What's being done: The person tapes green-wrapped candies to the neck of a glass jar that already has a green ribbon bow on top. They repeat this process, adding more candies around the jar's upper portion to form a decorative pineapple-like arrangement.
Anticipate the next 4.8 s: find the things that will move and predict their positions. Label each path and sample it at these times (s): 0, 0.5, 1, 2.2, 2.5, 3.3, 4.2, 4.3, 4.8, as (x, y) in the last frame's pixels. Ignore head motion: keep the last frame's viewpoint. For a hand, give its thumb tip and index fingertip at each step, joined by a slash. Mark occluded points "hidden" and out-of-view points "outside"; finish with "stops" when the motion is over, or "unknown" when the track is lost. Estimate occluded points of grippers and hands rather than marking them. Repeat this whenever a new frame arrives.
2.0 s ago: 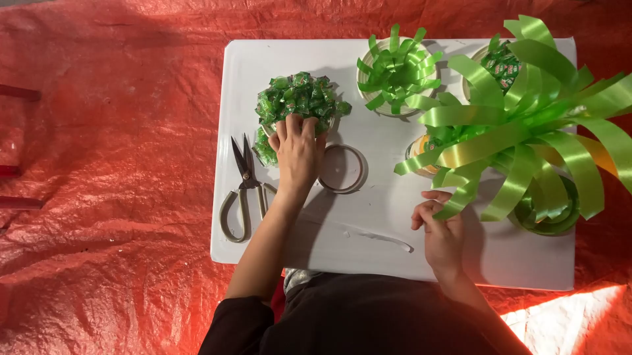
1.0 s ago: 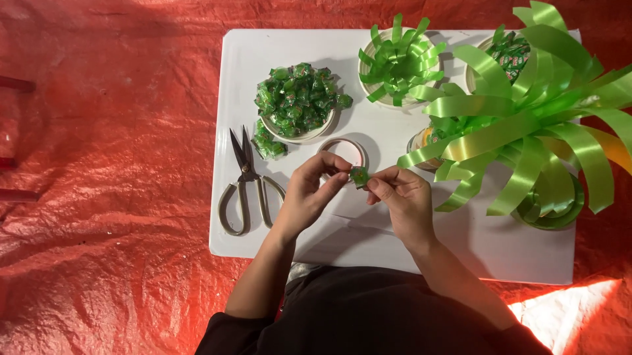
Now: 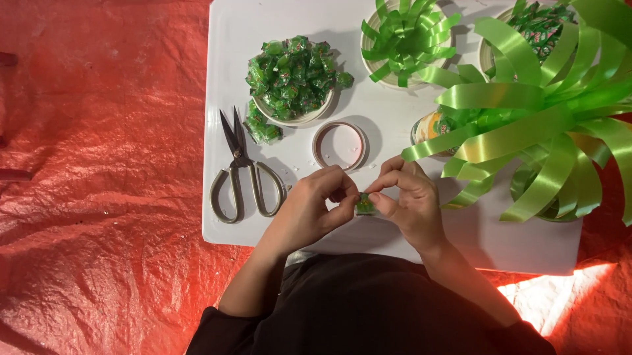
green-wrapped candy: (364, 204) (376, 190) (371, 191) (371, 198) (370, 199) (365, 199) stops
left hand: (355, 198)/(351, 204) (366, 185)/(367, 185) (363, 188)/(364, 189) (361, 191)/(362, 193) (362, 192)/(360, 194) (356, 191)/(360, 198) (357, 182)/(360, 189) (355, 180)/(356, 186) (356, 187)/(357, 188)
right hand: (371, 196)/(371, 192) (384, 178)/(388, 190) (377, 179)/(381, 186) (372, 191)/(373, 192) (370, 192)/(375, 194) (368, 191)/(375, 197) (370, 193)/(370, 189) (368, 192)/(370, 189) (364, 190)/(369, 186)

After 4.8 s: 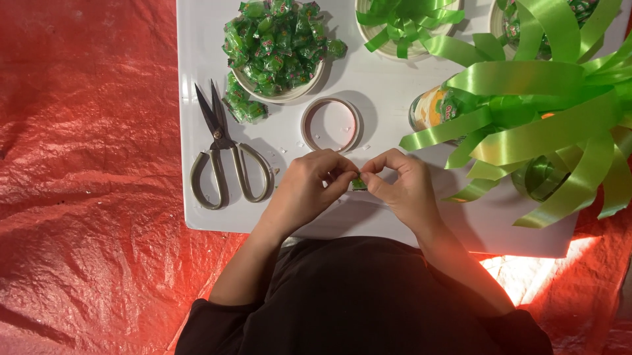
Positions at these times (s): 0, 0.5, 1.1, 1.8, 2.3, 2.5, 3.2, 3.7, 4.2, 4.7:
green-wrapped candy: (358, 183) (356, 183) (361, 189) (372, 191) (369, 192) (365, 192) (367, 176) (358, 186) (363, 181) (367, 177)
left hand: (350, 175)/(351, 175) (347, 180)/(347, 182) (355, 184)/(354, 185) (361, 187)/(358, 193) (359, 189)/(357, 194) (358, 190)/(354, 191) (336, 152)/(343, 151) (353, 177)/(352, 178) (360, 175)/(359, 174) (364, 167)/(361, 171)
right hand: (358, 176)/(363, 171) (356, 183)/(360, 174) (367, 184)/(369, 181) (377, 195)/(375, 184) (373, 191)/(374, 186) (371, 190)/(372, 188) (372, 168)/(373, 168) (361, 184)/(364, 184) (368, 174)/(373, 178) (369, 171)/(373, 173)

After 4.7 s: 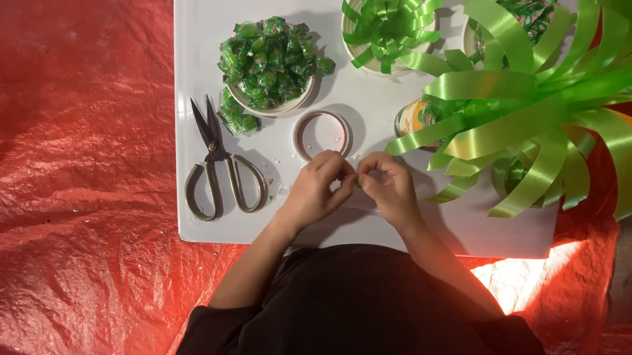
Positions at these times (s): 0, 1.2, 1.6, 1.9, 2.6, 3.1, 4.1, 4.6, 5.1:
green-wrapped candy: (357, 183) hidden hidden (355, 188) (362, 215) (371, 207) (336, 178) (356, 134) (405, 95)
glass jar with green ribbon bow: (431, 116) (431, 116) (431, 116) (431, 116) (431, 116) (431, 116) (426, 113) (438, 93) (420, 110)
left hand: (353, 175)/(351, 178) (339, 177)/(339, 172) (343, 181)/(336, 184) (326, 165)/(337, 160) (358, 218)/(364, 187) (370, 214)/(361, 180) (333, 184)/(332, 175) (356, 140)/(352, 126) (395, 102)/(393, 89)
right hand: (358, 178)/(362, 180) (347, 177)/(353, 179) (347, 182)/(354, 187) (360, 181)/(358, 181) (368, 202)/(363, 201) (383, 201)/(379, 204) (433, 151)/(441, 124) (430, 111)/(476, 55) (414, 127)/(447, 62)

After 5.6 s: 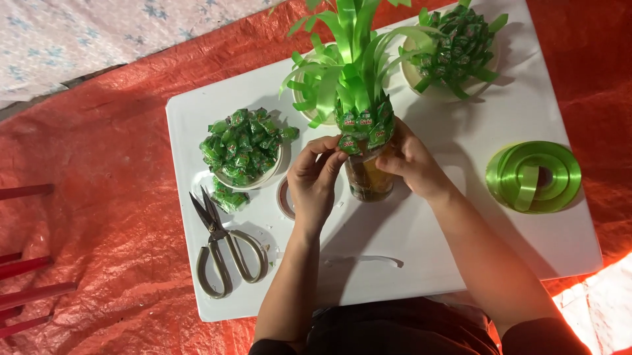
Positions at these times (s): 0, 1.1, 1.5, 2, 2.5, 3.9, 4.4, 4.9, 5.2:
green-wrapped candy: (350, 145) (362, 148) (366, 150) (365, 149) (367, 149) (362, 148) stops
left hand: (347, 152)/(341, 141) (355, 156)/(347, 150) (357, 157)/(349, 152) (356, 156)/(348, 150) (358, 155)/(348, 146) (355, 157)/(341, 146) (354, 154)/(343, 152) stops
right hand: (369, 162)/(369, 114) (374, 157)/(383, 108) (376, 157)/(386, 107) (376, 157)/(391, 104) (375, 157)/(395, 97) (376, 159)/(401, 97) stops

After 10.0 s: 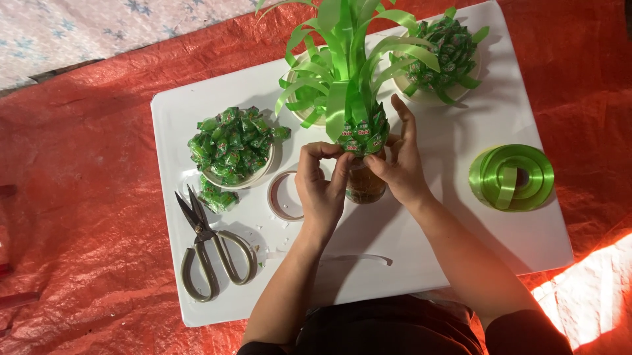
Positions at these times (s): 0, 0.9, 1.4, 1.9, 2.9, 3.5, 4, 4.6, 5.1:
green-wrapped candy: (353, 146) (363, 130) (359, 145) (350, 135) (352, 137) (349, 135) hidden hidden hidden
glass jar with green ribbon bow: (363, 161) (367, 150) (362, 159) (360, 154) (363, 155) (360, 152) (366, 151) (384, 159) (378, 149)
left hand: (349, 154)/(334, 150) (339, 148)/(327, 129) (355, 154)/(322, 116) (343, 149)/(317, 117) (358, 152)/(312, 118) (341, 159)/(310, 116) (340, 165)/(310, 116) (351, 188)/(340, 130) (376, 194)/(344, 136)
right hand: (366, 164)/(394, 102) (375, 146)/(402, 101) (368, 160)/(396, 101) (364, 150)/(394, 96) (366, 149)/(396, 104) (364, 160)/(394, 105) (379, 152)/(397, 104) (399, 168)/(417, 91) (375, 155)/(437, 97)

